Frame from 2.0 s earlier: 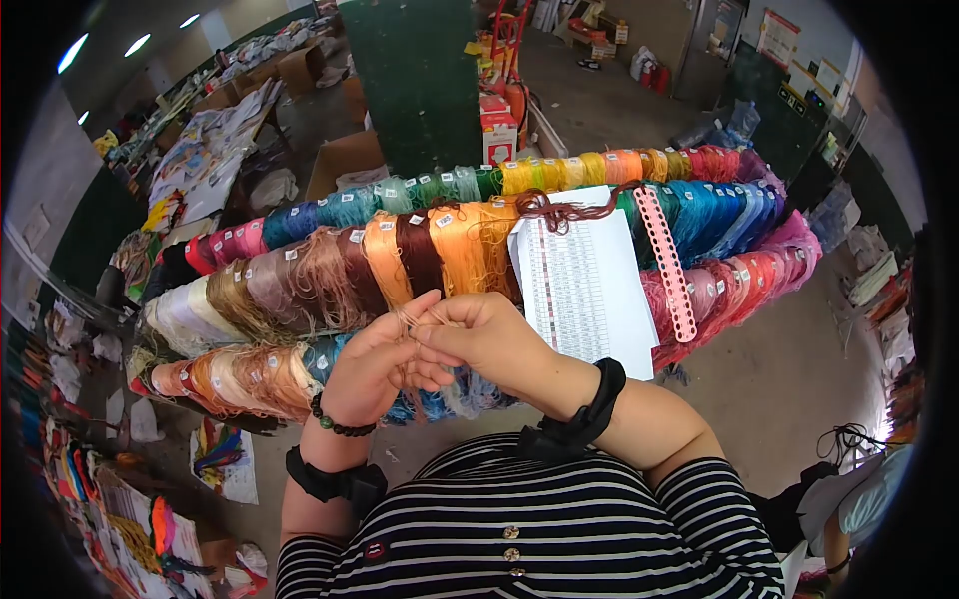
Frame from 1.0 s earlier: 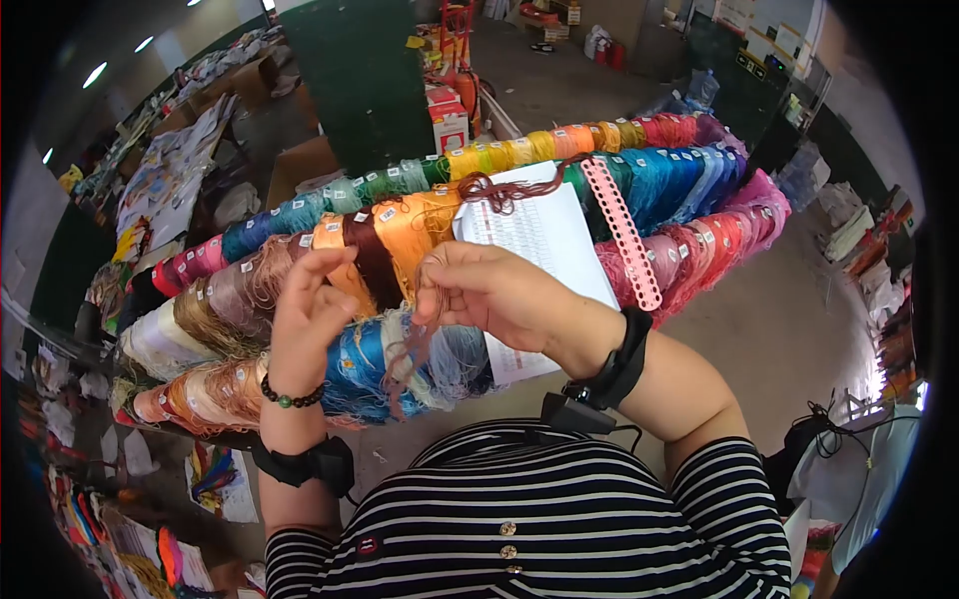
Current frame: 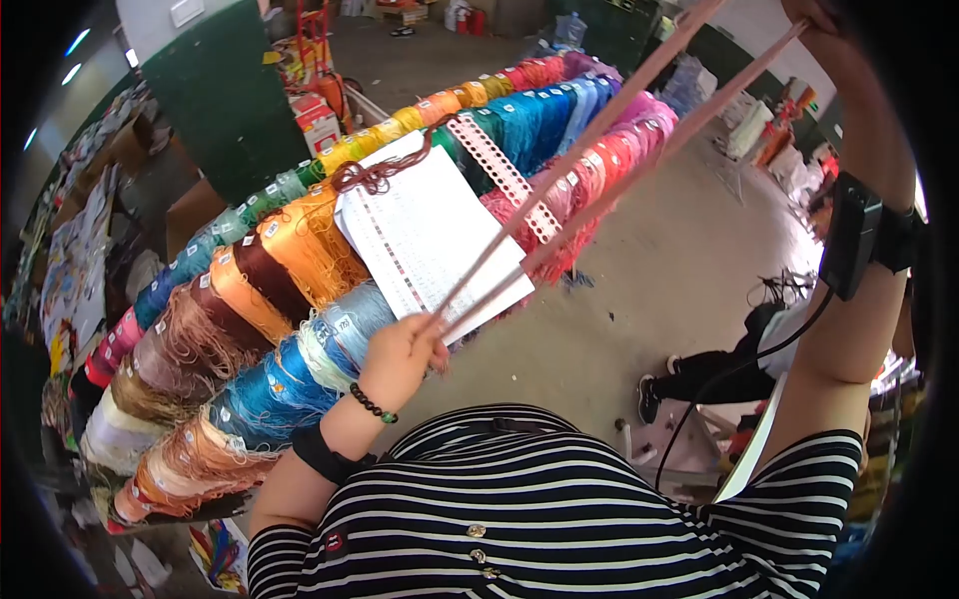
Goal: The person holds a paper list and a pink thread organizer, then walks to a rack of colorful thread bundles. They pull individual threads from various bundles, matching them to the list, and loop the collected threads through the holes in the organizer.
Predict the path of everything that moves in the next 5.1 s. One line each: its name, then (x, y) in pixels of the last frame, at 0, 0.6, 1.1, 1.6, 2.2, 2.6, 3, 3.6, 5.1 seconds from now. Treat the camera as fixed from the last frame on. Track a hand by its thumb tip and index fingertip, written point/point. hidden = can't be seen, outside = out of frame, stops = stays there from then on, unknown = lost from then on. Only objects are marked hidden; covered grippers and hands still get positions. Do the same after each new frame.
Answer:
dusty pink thread bunch: (614, 192) (707, 265) (811, 272) (776, 241) (745, 281) (754, 300) (759, 304) (675, 331) (753, 270)
left hand: (434, 323)/(441, 327) (481, 348)/(485, 359) (524, 349)/(520, 343) (674, 326)/(680, 285) (477, 358)/(485, 369) (371, 401)/(373, 406) (447, 388)/(450, 402) (618, 251)/(615, 271) (597, 313)/(599, 318)

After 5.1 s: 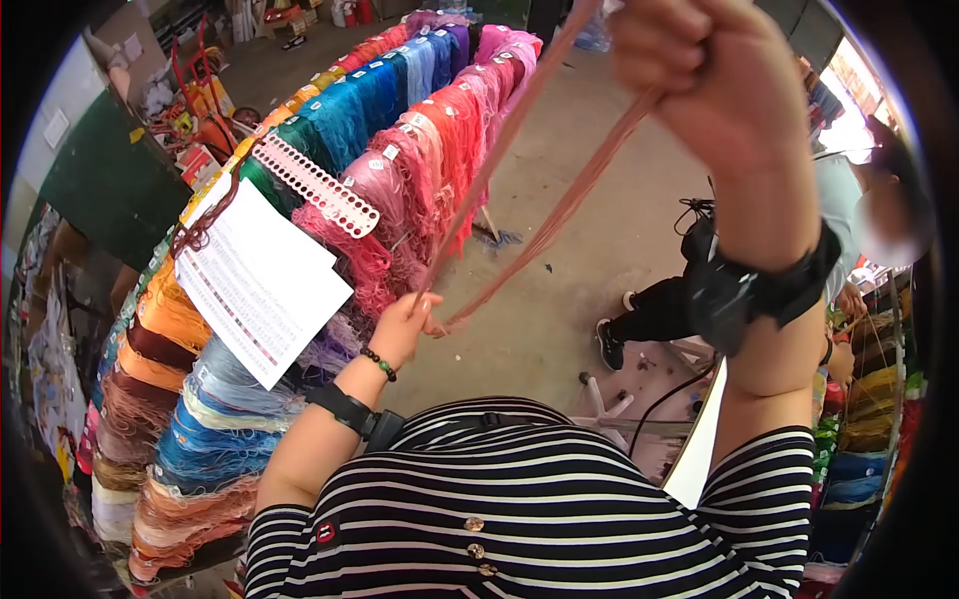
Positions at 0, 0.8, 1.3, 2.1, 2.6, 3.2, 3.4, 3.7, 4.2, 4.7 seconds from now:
dusty pink thread bunch: (577, 192) (593, 158) (615, 214) (435, 305) (476, 231) (283, 89) (257, 133) (255, 141) (257, 144) (243, 161)
left hand: (428, 298)/(440, 300) (415, 308)/(424, 323) (404, 332)/(400, 322) (421, 295)/(432, 304) (395, 279)/(401, 264) (235, 159)/(241, 157) (234, 152)/(240, 153) (249, 145)/(245, 147) (257, 144)/(244, 140) (228, 170)/(220, 165)
right hand: outside outside (655, 40)/(637, 55) (450, 293)/(442, 279) (494, 121)/(492, 137) (287, 88)/(290, 91) (258, 132)/(262, 139) (258, 137)/(264, 146) (258, 134)/(271, 145) (253, 145)/(262, 149)

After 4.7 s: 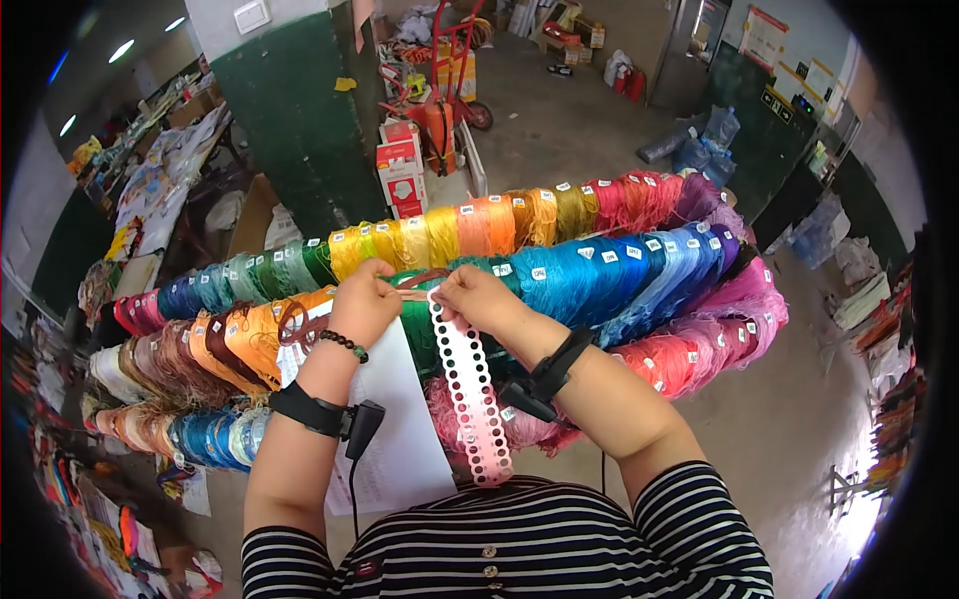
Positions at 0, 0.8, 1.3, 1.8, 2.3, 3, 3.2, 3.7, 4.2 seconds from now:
dusty pink thread bunch: (415, 295) (447, 304) (467, 310) (399, 292) (353, 305) (346, 305) (385, 373) (420, 386) (371, 325)
pink thread organizer: (470, 386) (475, 389) (469, 382) (488, 368) (524, 383) (572, 383) (554, 391) (499, 405) (540, 370)
dark maroon thread bunch: (304, 326) (304, 326) (304, 326) (304, 326) (304, 326) (371, 335) (375, 338) (319, 349) (392, 326)
left hand: (393, 291)/(388, 272) (437, 299)/(439, 262) (440, 312)/(441, 260) (329, 266)/(338, 246) (234, 268)/(247, 284) (175, 296)/(180, 299) (248, 315)/(246, 288) (430, 363)/(434, 364) (307, 330)/(303, 285)
right hand: (437, 287)/(446, 298) (462, 286)/(457, 290) (481, 292)/(485, 296) (486, 303)/(488, 315) (519, 325)/(523, 334) (577, 324)/(575, 334) (548, 344)/(547, 348) (487, 403)/(491, 389) (540, 363)/(546, 355)

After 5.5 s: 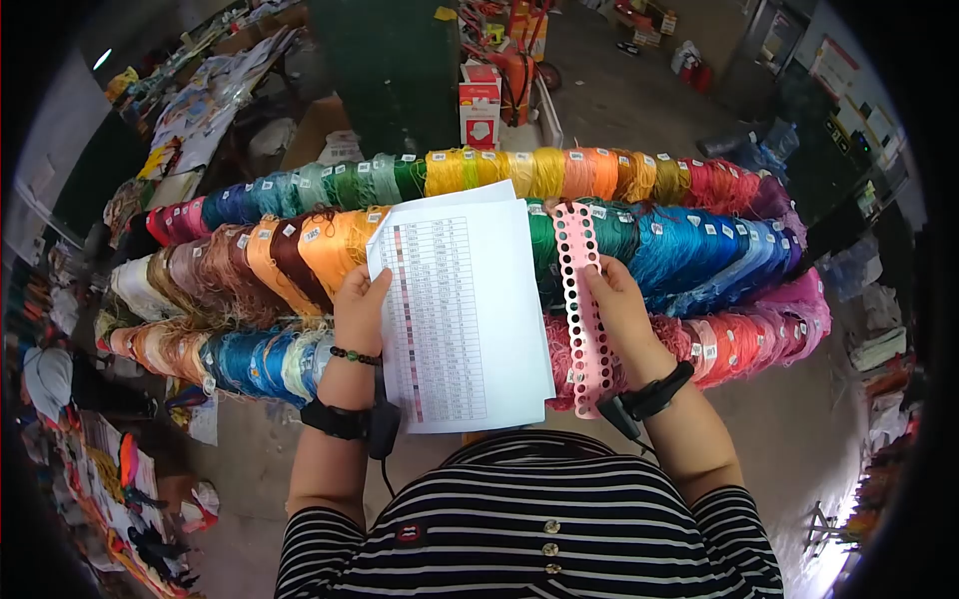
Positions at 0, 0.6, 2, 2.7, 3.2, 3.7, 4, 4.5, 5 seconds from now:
printed paper list: (462, 311) (466, 315) (460, 306) (461, 291) (447, 292) stops
left hand: (385, 271)/(390, 268) (396, 281)/(408, 269) (394, 277)/(401, 265) (391, 268)/(394, 258) (277, 293)/(287, 272) (187, 354)/(192, 341) (128, 332)/(130, 326) (137, 287)/(139, 287) (135, 290)/(138, 289)
right hand: (588, 269)/(583, 263) (580, 302)/(586, 293) (580, 303)/(582, 296) (582, 300)/(597, 270) (649, 356)/(664, 330) (271, 418)/(267, 390) (167, 366)/(165, 348) (132, 284)/(125, 269) (140, 283)/(130, 264)

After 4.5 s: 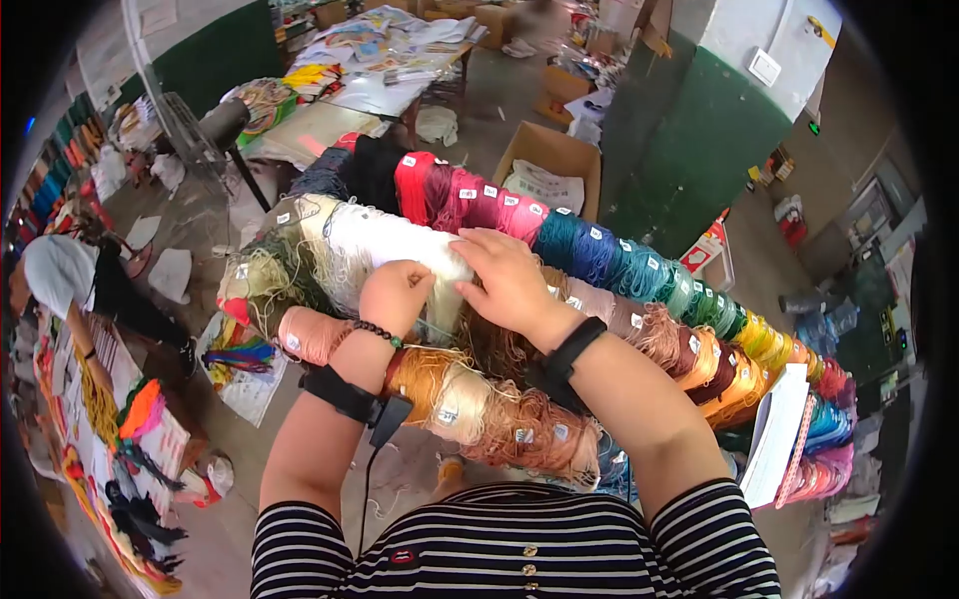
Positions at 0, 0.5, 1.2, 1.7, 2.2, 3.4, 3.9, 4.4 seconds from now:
left hand: (430, 279)/(425, 277) (417, 278)/(420, 279) (429, 288)/(427, 288) (424, 286)/(424, 286) (420, 291)/(420, 288) (406, 271)/(409, 270) (415, 280)/(419, 277) (420, 287)/(424, 281)

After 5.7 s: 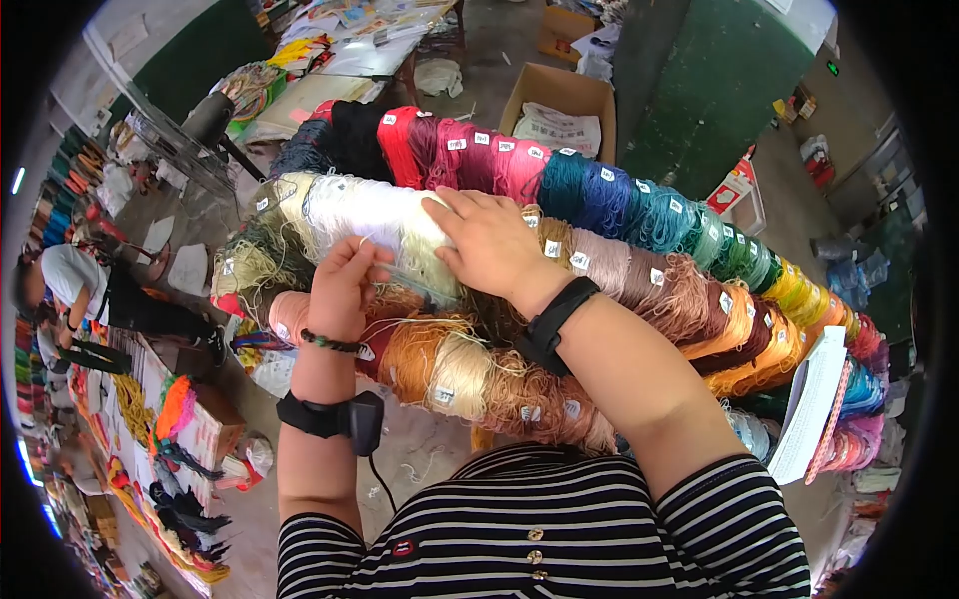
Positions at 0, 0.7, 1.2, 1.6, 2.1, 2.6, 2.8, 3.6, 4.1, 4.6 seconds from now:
white thread strands: (367, 244) (211, 392) (318, 294) (316, 300) (318, 303) (319, 300) (350, 286) (302, 305) (312, 302) (314, 305)
left hand: (374, 249)/(383, 253) (108, 479)/(109, 476) (417, 255)/(413, 250) (409, 249)/(408, 249) (401, 249)/(403, 252) (410, 254)/(410, 258) (286, 281)/(298, 283) (394, 262)/(393, 257) (416, 256)/(413, 257) (403, 257)/(404, 257)

